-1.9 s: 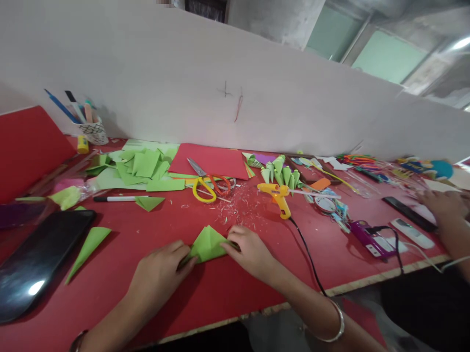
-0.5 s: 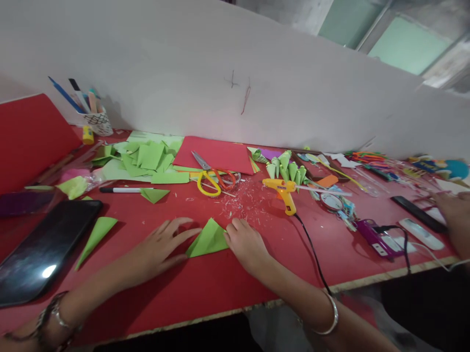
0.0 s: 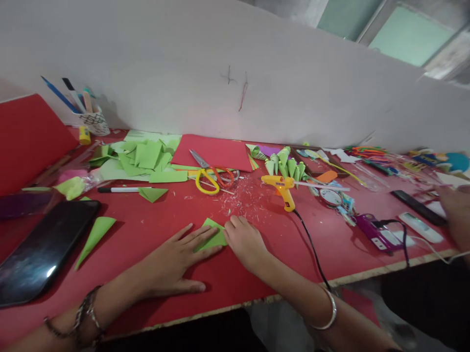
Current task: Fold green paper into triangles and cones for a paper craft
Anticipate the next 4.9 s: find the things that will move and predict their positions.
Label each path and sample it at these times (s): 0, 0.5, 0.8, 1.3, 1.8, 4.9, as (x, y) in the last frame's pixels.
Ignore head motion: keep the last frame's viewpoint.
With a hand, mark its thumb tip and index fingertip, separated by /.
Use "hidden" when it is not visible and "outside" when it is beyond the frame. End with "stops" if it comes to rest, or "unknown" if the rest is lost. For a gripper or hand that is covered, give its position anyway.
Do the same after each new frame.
green folded paper sheet: (211, 236) (212, 234) (209, 237) (209, 236) (204, 234) (202, 218)
right hand: (226, 229)/(228, 232) (227, 229)/(227, 232) (227, 230)/(227, 233) (218, 236)/(226, 228) (221, 228)/(219, 227) (220, 215)/(220, 207)

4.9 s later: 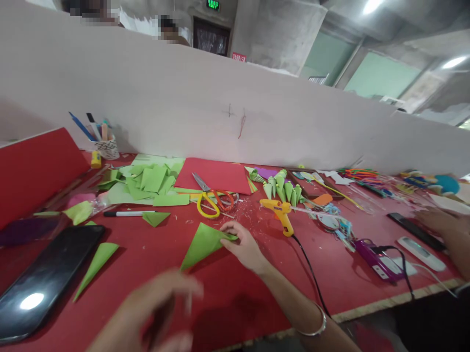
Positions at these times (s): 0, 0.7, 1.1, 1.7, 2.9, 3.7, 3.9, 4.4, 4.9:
green folded paper sheet: (205, 243) (215, 247) (217, 244) (219, 248) (215, 268) (213, 272) (213, 256) (210, 261) (199, 252)
left hand: (188, 291)/(195, 255) (214, 238)/(205, 252) (211, 235)/(205, 250) (210, 237)/(201, 255) (216, 251)/(210, 266) (215, 263)/(207, 276) (216, 252)/(197, 269) (216, 245)/(205, 262) (199, 239)/(183, 260)
right hand: (222, 240)/(222, 232) (224, 233)/(220, 236) (227, 229)/(225, 237) (239, 220)/(232, 231) (216, 251)/(205, 256) (214, 265)/(236, 273) (217, 251)/(233, 260) (223, 251)/(226, 260) (250, 243)/(251, 250)

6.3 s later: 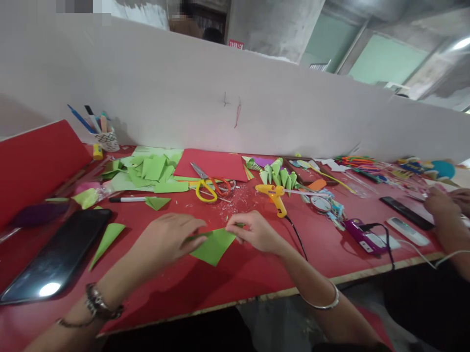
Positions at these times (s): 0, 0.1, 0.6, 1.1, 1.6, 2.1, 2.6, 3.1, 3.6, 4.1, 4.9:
green folded paper sheet: (214, 245) (214, 242) (211, 246) (206, 239) (207, 250) (211, 235) (214, 240) (209, 236) (206, 241) (217, 209) (209, 232)
left hand: (198, 233)/(198, 230) (204, 235)/(201, 238) (206, 231)/(197, 245) (199, 227)/(195, 236) (192, 230)/(186, 240) (197, 226)/(194, 228) (203, 227)/(188, 245) (194, 231)/(183, 242) (200, 224)/(194, 233) (179, 211)/(184, 210) (207, 213)/(214, 205)
right hand: (228, 227)/(232, 238) (227, 227)/(229, 235) (226, 230)/(226, 237) (217, 230)/(218, 229) (217, 232)/(224, 246) (223, 223)/(225, 234) (225, 225)/(228, 232) (216, 230)/(218, 231) (211, 228)/(216, 236) (230, 206)/(235, 217) (204, 251)/(211, 199)

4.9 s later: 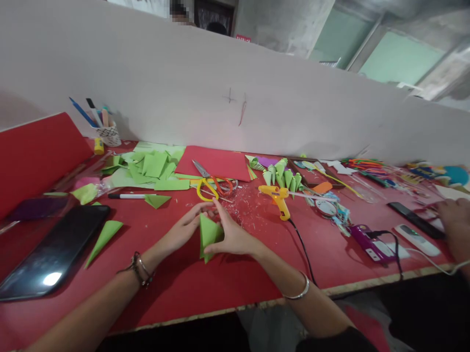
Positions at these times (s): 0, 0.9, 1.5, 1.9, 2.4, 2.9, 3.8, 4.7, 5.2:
green folded paper sheet: (209, 234) (206, 226) (210, 218) (208, 219) (205, 221) (214, 208) (218, 203) (214, 208) (214, 209)
left hand: (207, 214)/(215, 205) (193, 202)/(199, 197) (202, 214)/(203, 209) (198, 212)/(195, 218) (196, 211)/(199, 204) (196, 214)/(201, 207) (204, 213)/(197, 204) (211, 217)/(208, 222) (211, 219)/(211, 221)
right hand: (203, 253)/(212, 199) (210, 243)/(205, 213) (225, 210)/(221, 205) (229, 217)/(218, 211) (224, 221)/(216, 219) (225, 211)/(227, 217) (225, 209)/(223, 214) (216, 218)/(216, 220) (215, 218)/(216, 221)

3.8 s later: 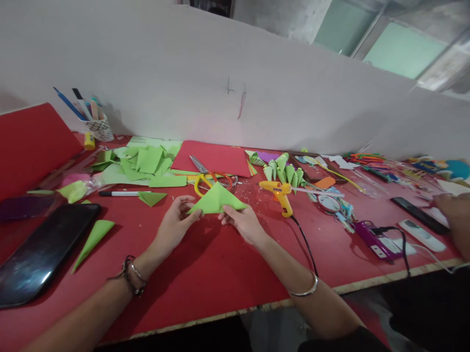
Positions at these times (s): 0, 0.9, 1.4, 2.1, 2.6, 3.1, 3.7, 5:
green folded paper sheet: (217, 200) (213, 205) (212, 206) (211, 205) (208, 208) (213, 206) (210, 210) (210, 216)
left hand: (202, 210)/(194, 201) (209, 215)/(206, 221) (209, 218)/(209, 219) (206, 215)/(205, 220) (208, 218)/(203, 224) (210, 219)/(209, 220) (210, 222)/(211, 222) (206, 213)/(204, 228)
right hand: (224, 206)/(222, 211) (215, 216)/(215, 218) (214, 216)/(214, 219) (215, 216)/(216, 218) (215, 217)/(215, 220) (213, 217)/(213, 222) (211, 219)/(209, 219) (215, 217)/(217, 216)

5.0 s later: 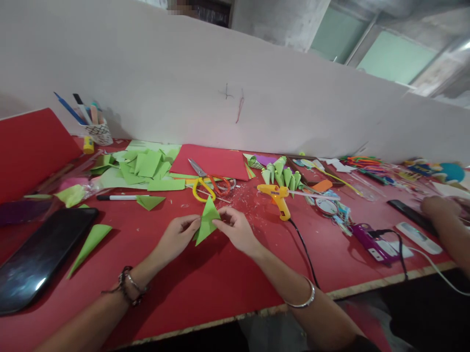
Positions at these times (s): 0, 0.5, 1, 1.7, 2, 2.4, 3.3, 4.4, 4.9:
green folded paper sheet: (208, 220) (209, 217) (211, 216) (211, 220) (208, 217) (204, 224) (203, 227) (210, 235) (212, 217)
left hand: (204, 217)/(202, 232) (212, 227)/(212, 222) (208, 225)/(204, 234) (209, 222)/(210, 233) (206, 221)/(203, 236) (210, 221)/(206, 239) (212, 229)/(204, 248) (215, 232)/(212, 257) (208, 222)/(203, 236)
right hand: (213, 221)/(215, 220) (214, 219)/(219, 223) (211, 224)/(211, 225) (212, 223)/(218, 221) (211, 222)/(216, 221) (207, 227)/(214, 239) (212, 224)/(216, 238) (211, 226)/(216, 244) (216, 219)/(218, 222)

